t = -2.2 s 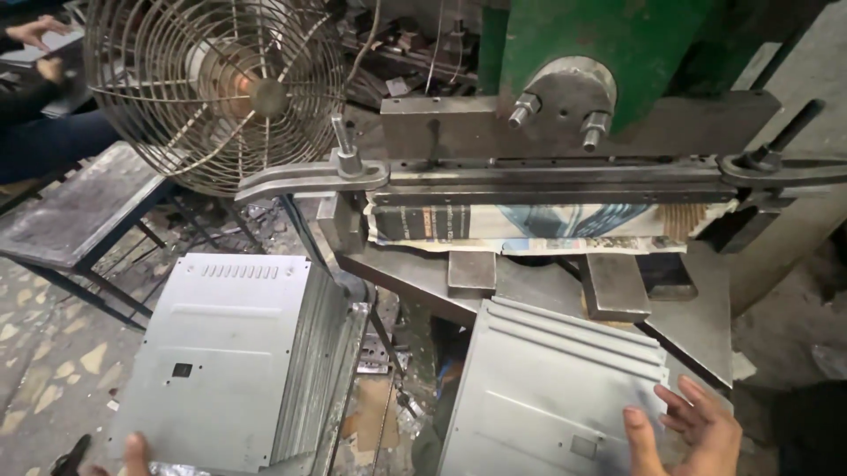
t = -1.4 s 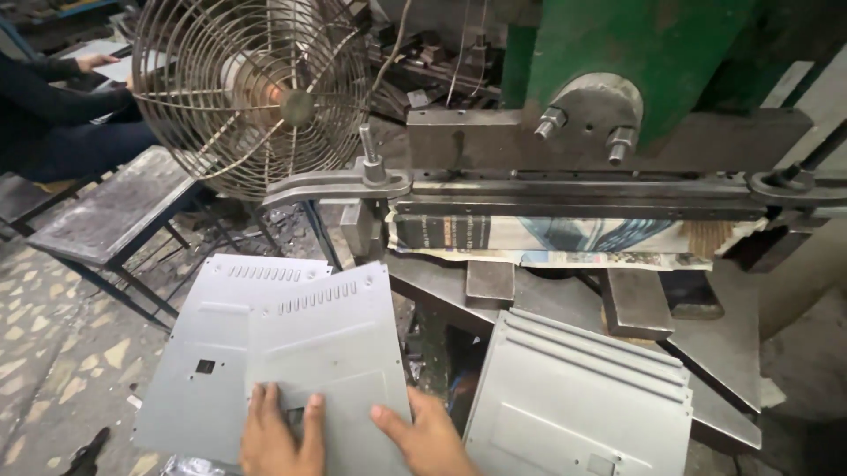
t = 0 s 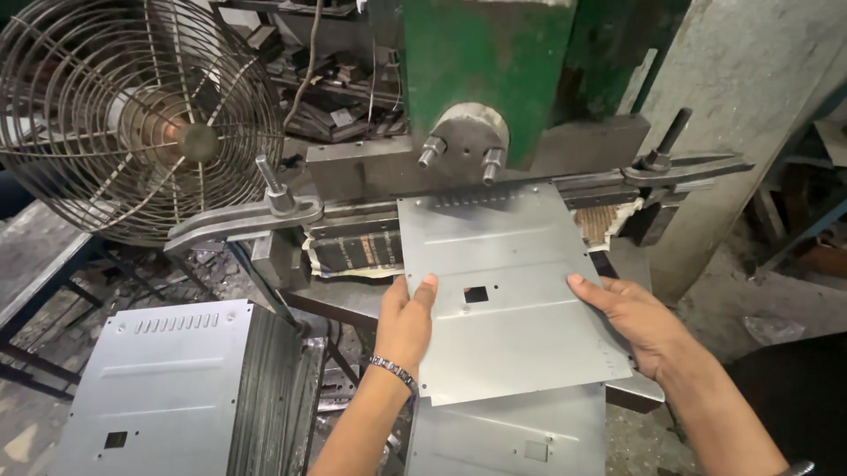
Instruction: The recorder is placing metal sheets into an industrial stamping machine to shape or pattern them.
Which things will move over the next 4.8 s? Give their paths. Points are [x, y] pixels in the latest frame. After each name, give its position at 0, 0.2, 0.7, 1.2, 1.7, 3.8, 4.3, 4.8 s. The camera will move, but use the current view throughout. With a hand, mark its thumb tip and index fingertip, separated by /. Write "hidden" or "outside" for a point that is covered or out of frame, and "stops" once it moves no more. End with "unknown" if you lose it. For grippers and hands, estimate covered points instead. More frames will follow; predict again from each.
grey vented metal sheet: [510, 291] [506, 290] [491, 400] [519, 406] [497, 289] [493, 430] stops
grey vented metal sheet: [159, 403] [159, 403] [159, 403] [159, 403] [159, 403] [159, 403] [139, 415] [232, 424]
left hand: [431, 276]/[438, 271] [432, 289]/[427, 287] [412, 404]/[414, 382] [430, 337]/[408, 285] [413, 260]/[423, 275] [13, 387]/[23, 399] outside [238, 449]/[161, 466]
right hand: [574, 280]/[562, 295] [572, 280]/[568, 296] [511, 380]/[490, 288] [568, 384]/[564, 384] [561, 255]/[547, 269] [636, 439]/[673, 434] [566, 419]/[599, 389] [337, 444]/[348, 411]

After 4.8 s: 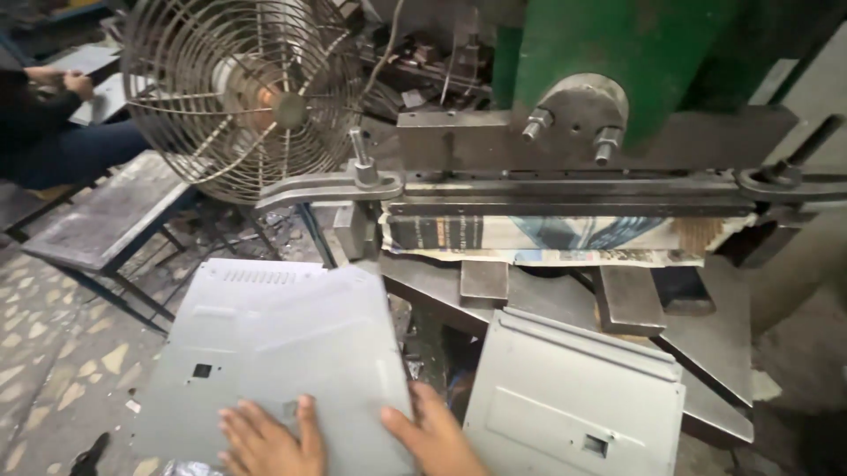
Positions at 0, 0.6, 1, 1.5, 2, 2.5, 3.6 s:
grey vented metal sheet: [318, 377] [554, 301] [593, 289] [589, 286] [601, 336] [569, 373] [577, 279]
left hand: [304, 402]/[238, 405] [473, 288]/[476, 274] [514, 265]/[516, 259] [514, 264]/[517, 256] [539, 394]/[526, 341] [479, 300]/[441, 243] [497, 250]/[502, 259]
right hand: [396, 413]/[406, 383] [643, 330]/[627, 326] [679, 305]/[655, 307] [677, 303]/[655, 304] [636, 316]/[657, 244] [612, 369]/[604, 365] [661, 258]/[642, 271]

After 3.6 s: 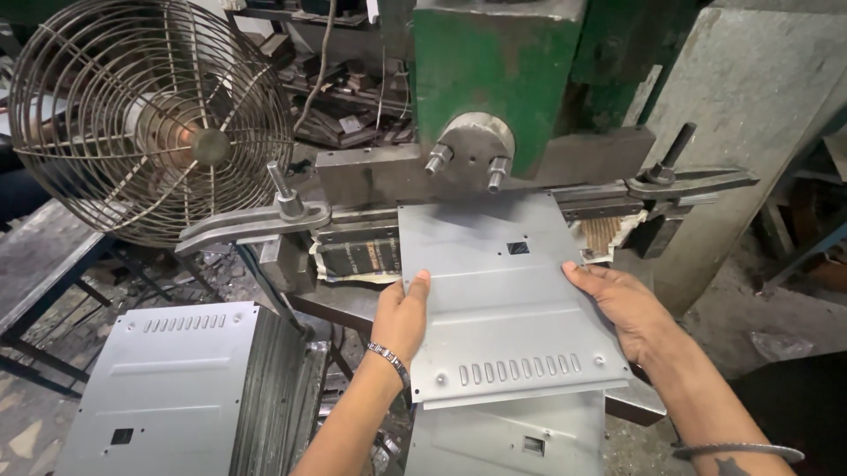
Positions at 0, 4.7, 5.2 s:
grey vented metal sheet: [503, 294] [509, 413] [509, 413]
grey vented metal sheet: [165, 403] [120, 455] [141, 405]
left hand: [423, 273]/[432, 282] outside [137, 408]/[83, 406]

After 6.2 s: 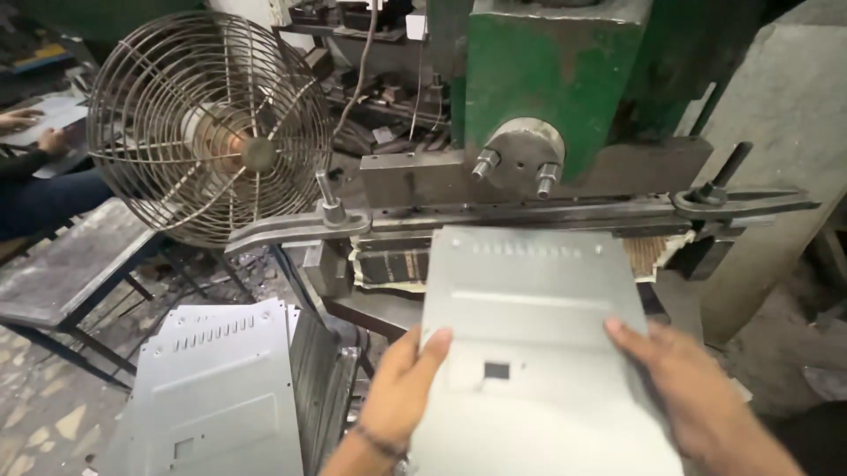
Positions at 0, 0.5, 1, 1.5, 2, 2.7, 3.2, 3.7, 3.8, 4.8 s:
grey vented metal sheet: [536, 364] [548, 317] [543, 315] [481, 426] [559, 337] [548, 312] [549, 310] [545, 457] [543, 456] [537, 446]
left hand: [439, 335]/[454, 328] [462, 286]/[469, 282] [480, 353]/[472, 340] [409, 398]/[414, 367] [463, 316]/[466, 317] [457, 278]/[461, 305] [467, 298]/[471, 299] outside/[417, 447] [456, 469]/[418, 436] [440, 458]/[418, 437]
right hand: [604, 323]/[593, 335] [595, 270]/[592, 281] [609, 264]/[637, 247] [535, 415]/[525, 357] [624, 306]/[610, 316] [602, 276]/[600, 289] [615, 286]/[603, 295] outside/[632, 459] outside/[633, 467] outside/[643, 473]

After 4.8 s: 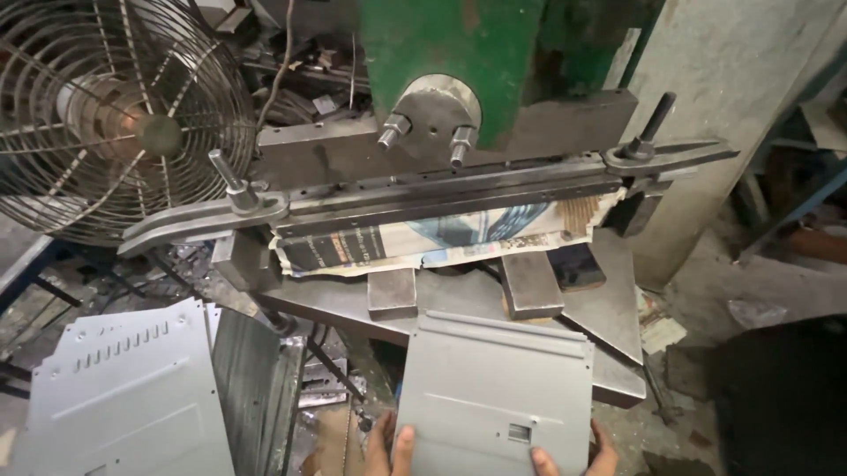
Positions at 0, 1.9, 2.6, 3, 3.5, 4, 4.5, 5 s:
grey vented metal sheet: [496, 410] [467, 469] stops
grey vented metal sheet: [126, 413] [98, 446] [483, 282] [489, 284] [488, 280] [409, 419] [471, 332] [490, 285]
left hand: [407, 433]/[385, 415] outside/[23, 457] [399, 261]/[412, 286] [404, 262]/[419, 276] [406, 263]/[416, 269] [345, 402]/[339, 374] [381, 296]/[390, 296] [405, 249]/[422, 255]
right hand: [542, 447]/[597, 421] [505, 423]/[511, 403] [555, 257]/[550, 268] [559, 257]/[555, 268] [555, 255]/[563, 253] [452, 388]/[402, 290] [536, 282]/[531, 289] [541, 240]/[536, 256]

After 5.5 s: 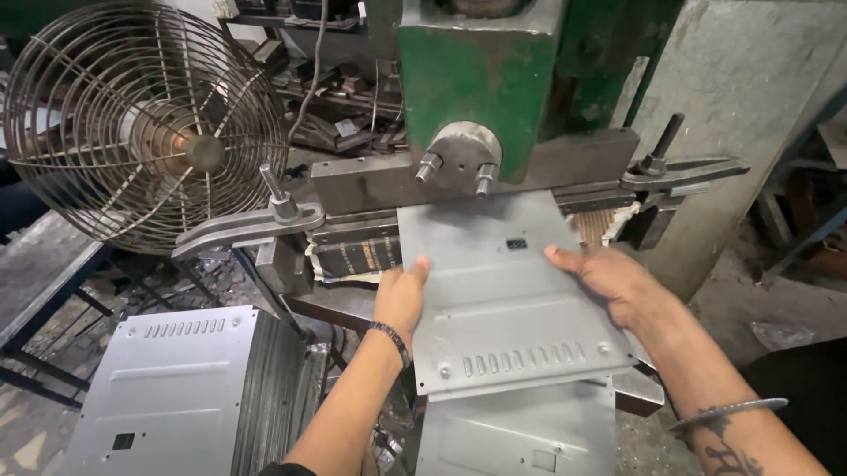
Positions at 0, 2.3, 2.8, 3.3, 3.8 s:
grey vented metal sheet: [506, 291] [510, 415] stops
grey vented metal sheet: [165, 407] hidden [477, 294] [490, 290] [522, 301]
right hand: [549, 253]/[546, 268] [535, 379]/[515, 375] [582, 267]/[571, 279] [578, 263]/[569, 272] [582, 252]/[574, 258]

